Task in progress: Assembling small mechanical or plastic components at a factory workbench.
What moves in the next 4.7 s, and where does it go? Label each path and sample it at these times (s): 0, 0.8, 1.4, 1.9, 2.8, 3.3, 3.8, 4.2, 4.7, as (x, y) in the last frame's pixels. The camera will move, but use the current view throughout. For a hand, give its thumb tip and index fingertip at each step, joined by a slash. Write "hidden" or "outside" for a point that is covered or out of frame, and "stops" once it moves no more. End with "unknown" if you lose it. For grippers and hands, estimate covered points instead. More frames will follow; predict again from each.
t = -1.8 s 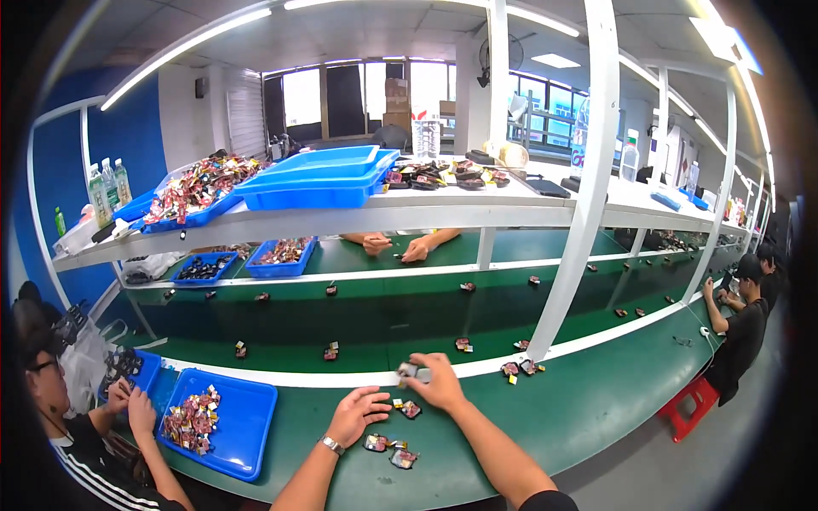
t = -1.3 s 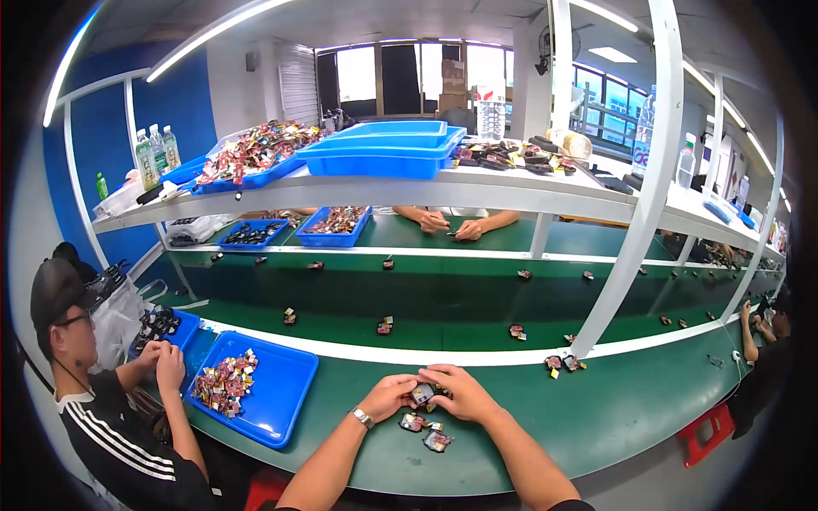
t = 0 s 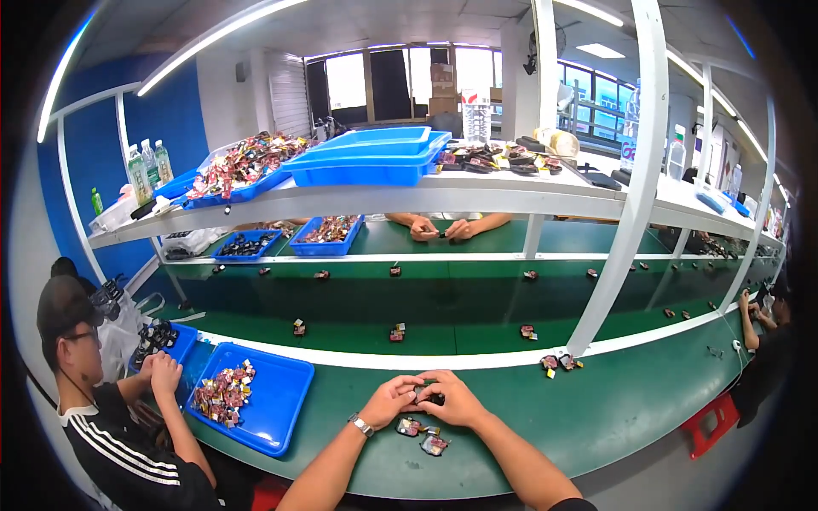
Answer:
small black plastic module with red wiring: (424, 393) (424, 390) (421, 389) (425, 386) (414, 384) (415, 385) (422, 385) (422, 387) (471, 347)
right hand: (423, 403)/(423, 398) (420, 397)/(419, 391) (415, 397)/(411, 388) (417, 395)/(413, 386) (418, 391)/(419, 385) (420, 390)/(421, 382) (423, 386)/(425, 377) (422, 388)/(423, 380) (476, 339)/(477, 335)

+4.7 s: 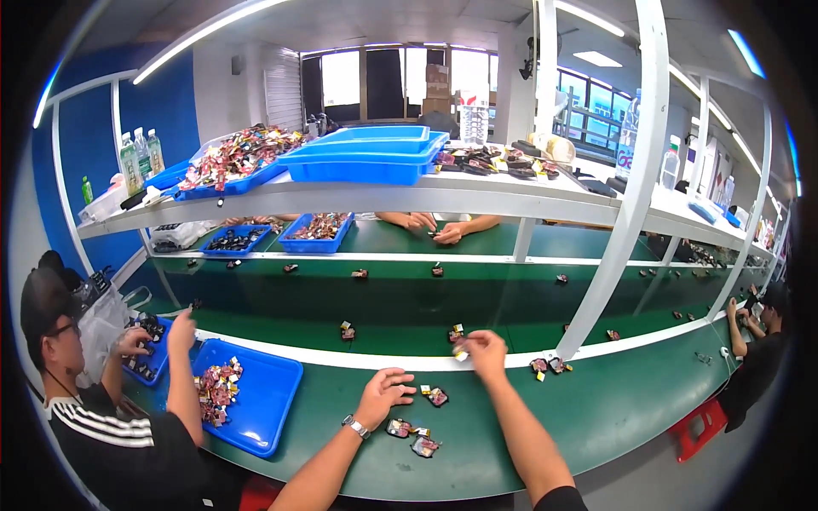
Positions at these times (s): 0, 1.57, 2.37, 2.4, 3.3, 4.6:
small black plastic module with red wiring: (465, 349) (524, 334) stops
small black plastic module with red wiring: (455, 335) (413, 392) (415, 394) (415, 393) (419, 396) (418, 390)
left hand: (400, 387)/(402, 373) (404, 389)/(411, 379) (409, 399)/(417, 384) (409, 400)/(417, 384) (405, 394)/(413, 383) (402, 390)/(406, 380)
right hand: (468, 341)/(469, 337) (419, 396)/(417, 388) (420, 401)/(419, 395) (419, 401)/(418, 395) (415, 400)/(414, 394) (410, 400)/(406, 389)

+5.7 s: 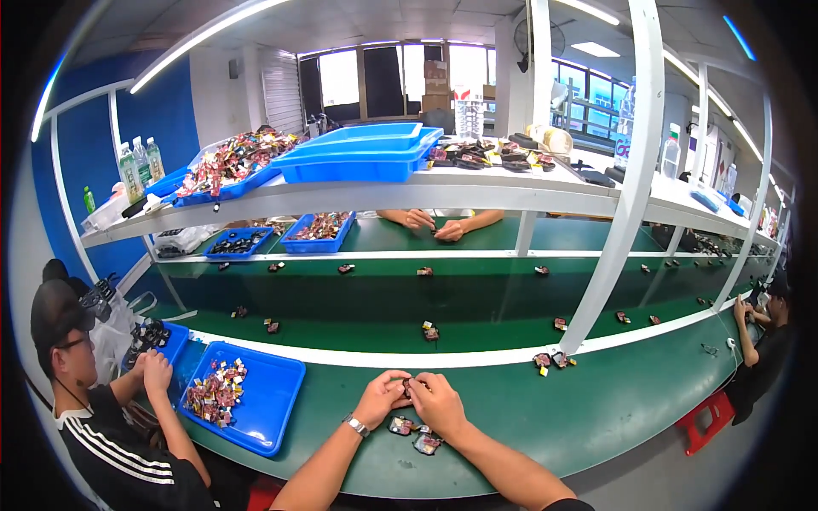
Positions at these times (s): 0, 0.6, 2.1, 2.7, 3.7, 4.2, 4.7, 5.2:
small black plastic module with red wiring: (408, 386) (411, 385) (529, 327) stops
small black plastic module with red wiring: (431, 332) (431, 332) (440, 346) (402, 389) (408, 389) stops
right hand: (413, 390)/(413, 385) (412, 390)/(412, 387) (441, 356)/(451, 330) (415, 387)/(418, 370) (415, 387)/(415, 382) stops

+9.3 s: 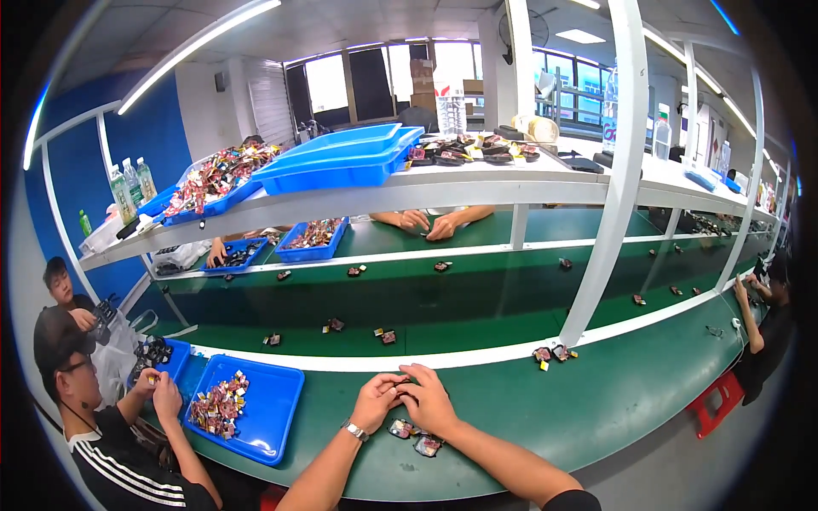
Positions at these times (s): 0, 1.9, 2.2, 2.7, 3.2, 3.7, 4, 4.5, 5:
small black plastic module with red wiring: (403, 387) (375, 385) (376, 386) (381, 383) (393, 383) (397, 379) (399, 377) (443, 357) (488, 333)
small black plastic module with red wiring: (387, 337) (387, 337) (387, 337) (387, 337) (387, 337) (387, 337) (387, 337) (387, 337) (405, 388)
right hand: (403, 395)/(400, 387) (408, 391)/(405, 384) (410, 393)/(406, 384) (410, 391)/(406, 384) (411, 384)/(411, 376) (410, 387)/(411, 378) (424, 375)/(423, 367) (465, 324)/(477, 316) (425, 382)/(426, 354)

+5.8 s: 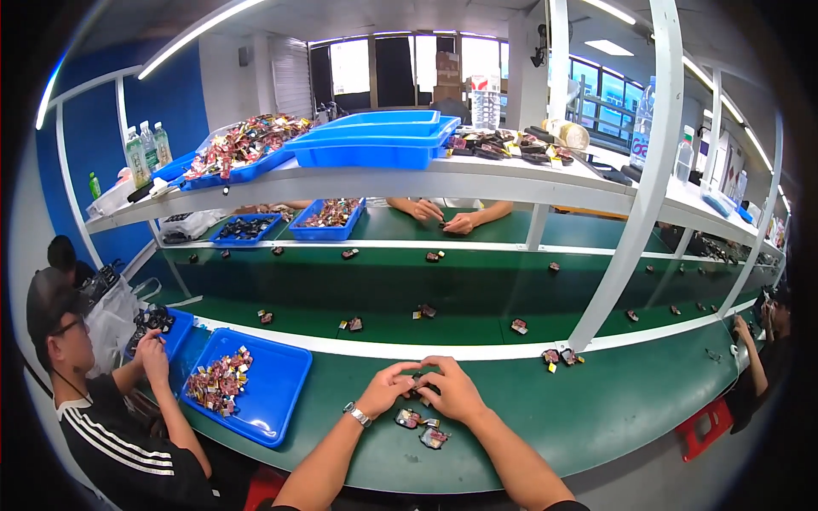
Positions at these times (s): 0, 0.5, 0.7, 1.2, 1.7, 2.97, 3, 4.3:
small black plastic module with red wiring: (417, 382) (422, 381) (426, 383) (429, 381) (431, 378) (422, 376) (422, 376) (432, 373)

